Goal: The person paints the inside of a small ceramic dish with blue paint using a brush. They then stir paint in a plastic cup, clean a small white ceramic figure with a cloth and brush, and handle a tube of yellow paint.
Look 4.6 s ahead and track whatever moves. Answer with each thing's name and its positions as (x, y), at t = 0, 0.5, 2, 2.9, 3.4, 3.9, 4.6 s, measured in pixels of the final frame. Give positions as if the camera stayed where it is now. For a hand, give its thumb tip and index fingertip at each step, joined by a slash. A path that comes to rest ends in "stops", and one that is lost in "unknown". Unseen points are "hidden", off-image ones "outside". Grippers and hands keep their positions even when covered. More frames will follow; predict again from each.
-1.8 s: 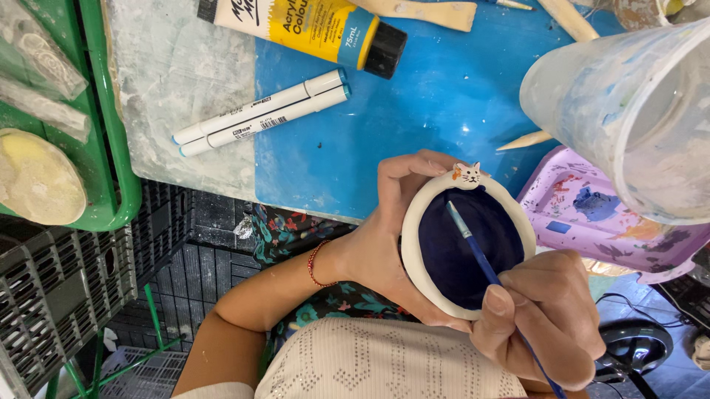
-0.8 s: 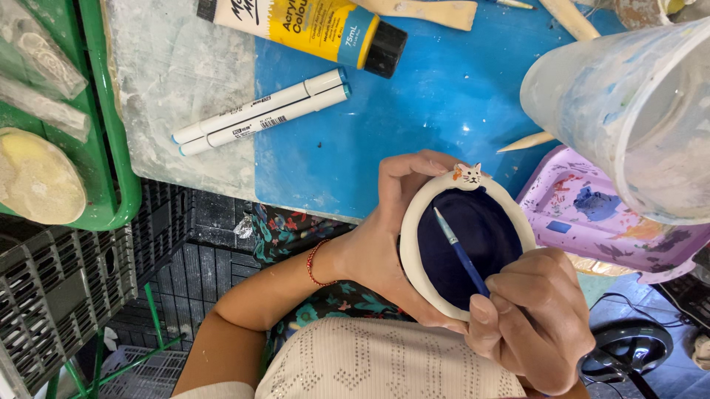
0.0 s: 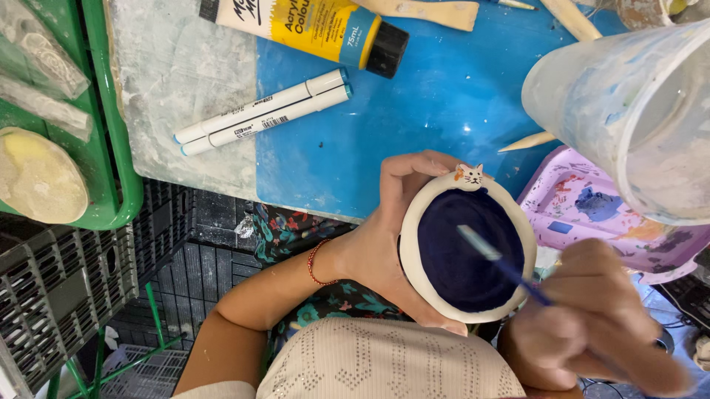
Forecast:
white ceramic cat dish with dark blue inside: (467, 247) (466, 250) (464, 244) (464, 243) (467, 242) (470, 239) (477, 235)
blue-handled paintbrush: (555, 308) (572, 286) (569, 288) (538, 280) (624, 296) (617, 300) (572, 292)
left hand: (454, 329)/(436, 174) (449, 334)/(437, 172) (443, 331)/(433, 166) (442, 328)/(431, 164) (448, 326)/(433, 168) (468, 321)/(436, 175) (486, 314)/(443, 181)
right hand: (549, 304)/(566, 302) (552, 268)/(586, 261) (551, 250)/(576, 263) (527, 264)/(568, 283) (675, 304)/(652, 296) (695, 344)/(642, 291) (611, 333)/(596, 279)

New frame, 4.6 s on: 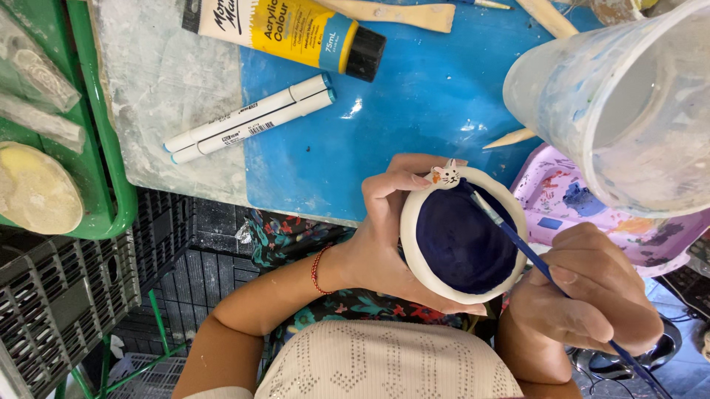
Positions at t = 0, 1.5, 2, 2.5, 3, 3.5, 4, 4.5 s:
blue-handled paintbrush: (560, 288) (582, 323) (549, 284) (533, 282) (546, 291) (541, 293) (539, 291) (560, 303)
right hand: (597, 329)/(585, 274) (636, 379)/(604, 314) (564, 305)/(579, 272) (546, 297)/(550, 273) (582, 326)/(591, 290) (561, 326)/(573, 295) (574, 338)/(583, 303) (616, 355)/(603, 302)

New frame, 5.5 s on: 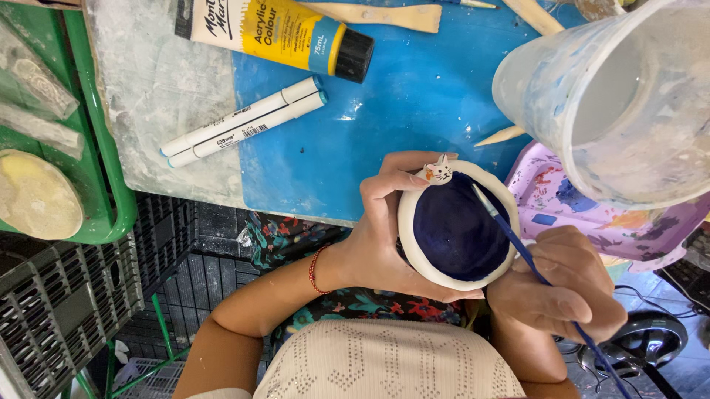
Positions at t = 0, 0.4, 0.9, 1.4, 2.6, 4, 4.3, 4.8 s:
white ceramic cat dish with dark blue inside: (458, 225) (458, 225) (459, 223) (459, 223) (461, 219) (461, 220) (456, 217) (435, 176)
blue-handled paintbrush: (548, 286) (561, 288) (544, 282) (539, 285) (522, 280) (530, 281) (541, 289) (596, 291)
left hand: (474, 294)/(423, 179) (473, 296)/(422, 178) (474, 295)/(423, 177) (474, 294)/(423, 178) (476, 290)/(422, 174) (475, 290)/(421, 176) (477, 284)/(419, 171) (454, 221)/(388, 117)
right hand: (577, 298)/(570, 270) (595, 311)/(587, 278) (566, 297)/(575, 273) (580, 324)/(579, 291) (527, 288)/(552, 268) (540, 289)/(566, 278) (567, 303)/(574, 283) (627, 332)/(614, 282)

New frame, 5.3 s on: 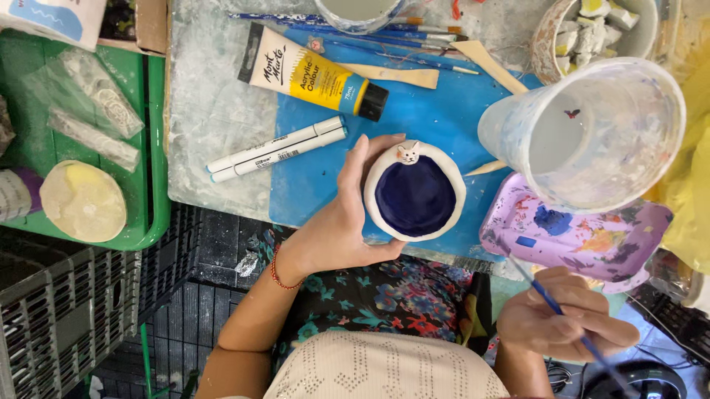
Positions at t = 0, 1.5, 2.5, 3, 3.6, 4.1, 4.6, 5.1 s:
white ceramic cat dish with dark blue inside: (415, 192) (428, 184) (426, 183) (426, 183) (419, 197) stops
blue-handled paintbrush: (566, 321) (620, 317) (622, 305) (620, 295) (622, 302) (645, 304) (709, 223) (641, 189)
left hand: (410, 241)/(360, 133) (431, 230)/(391, 147) (431, 229)/(396, 147) (432, 230)/(398, 150) (477, 291)/(521, 289) (471, 276)/(506, 265) (464, 286)/(497, 272) (470, 287)/(506, 272)
right hand: (572, 321)/(586, 307) (614, 291)/(607, 281) (633, 298)/(620, 292) (625, 282)/(612, 278) (627, 287)/(618, 284) (683, 302)/(646, 303) outside (656, 172)/(663, 187)

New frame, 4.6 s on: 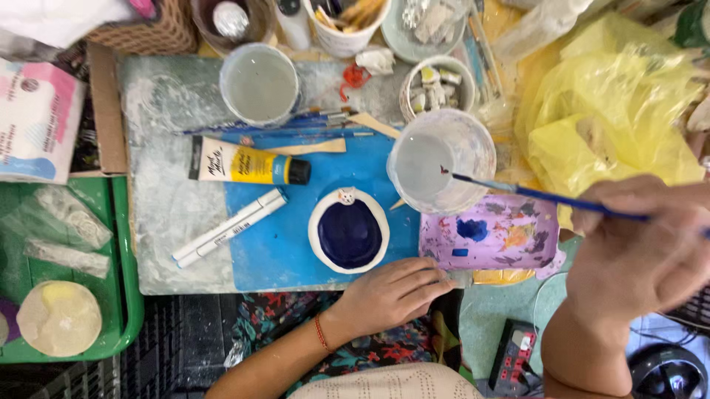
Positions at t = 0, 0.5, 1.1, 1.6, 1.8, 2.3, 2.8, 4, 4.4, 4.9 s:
blue-handled paintbrush: (582, 205) (512, 190) (491, 158) (482, 161) (476, 160) (485, 156) (491, 155) (474, 192) (505, 157) (537, 172)
left hand: (428, 301)/(450, 281) (433, 300)/(455, 280) (438, 306)/(460, 287) (437, 307)/(461, 287) (437, 306)/(461, 288) (437, 307)/(459, 289) (446, 307)/(462, 295) stops
right hand: (665, 218)/(629, 213) (517, 175)/(526, 185) (472, 153)/(481, 155) (463, 155)/(475, 158) (468, 162)/(471, 162) (466, 158)/(480, 154) (468, 162)/(482, 156) (446, 190)/(451, 190) (479, 155)/(490, 152) (533, 160)/(535, 166)

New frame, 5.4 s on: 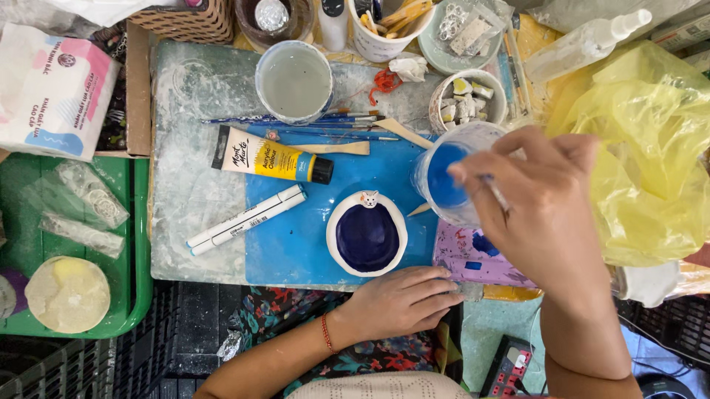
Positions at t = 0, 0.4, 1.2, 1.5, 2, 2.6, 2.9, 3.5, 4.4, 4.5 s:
blue-handled paintbrush: (486, 177) (492, 181) (485, 177) (479, 184) (506, 179) (582, 224) (572, 211) (613, 213) (624, 245) (634, 273)
crumpled white tissue: (408, 68) (408, 68) (408, 68) (408, 68) (419, 65) (434, 81) (416, 100) (470, 194) (512, 233) (509, 223)
left hand: (445, 309)/(457, 296) (445, 311)/(459, 296) (443, 318)/(459, 304) (401, 359)/(432, 348) (398, 103)/(414, 57) (407, 89)/(411, 78) (397, 123)/(390, 109) (441, 206)/(452, 149) (463, 244)/(483, 186) (468, 236)/(479, 181)
right hand: (454, 169)/(457, 166) (469, 183)/(470, 177) (459, 185)/(468, 182) (464, 180)/(466, 177) (478, 176)/(487, 175) (631, 213)/(610, 222) (640, 216)/(612, 218) outside/(677, 237) outside/(689, 274) outside/(680, 294)

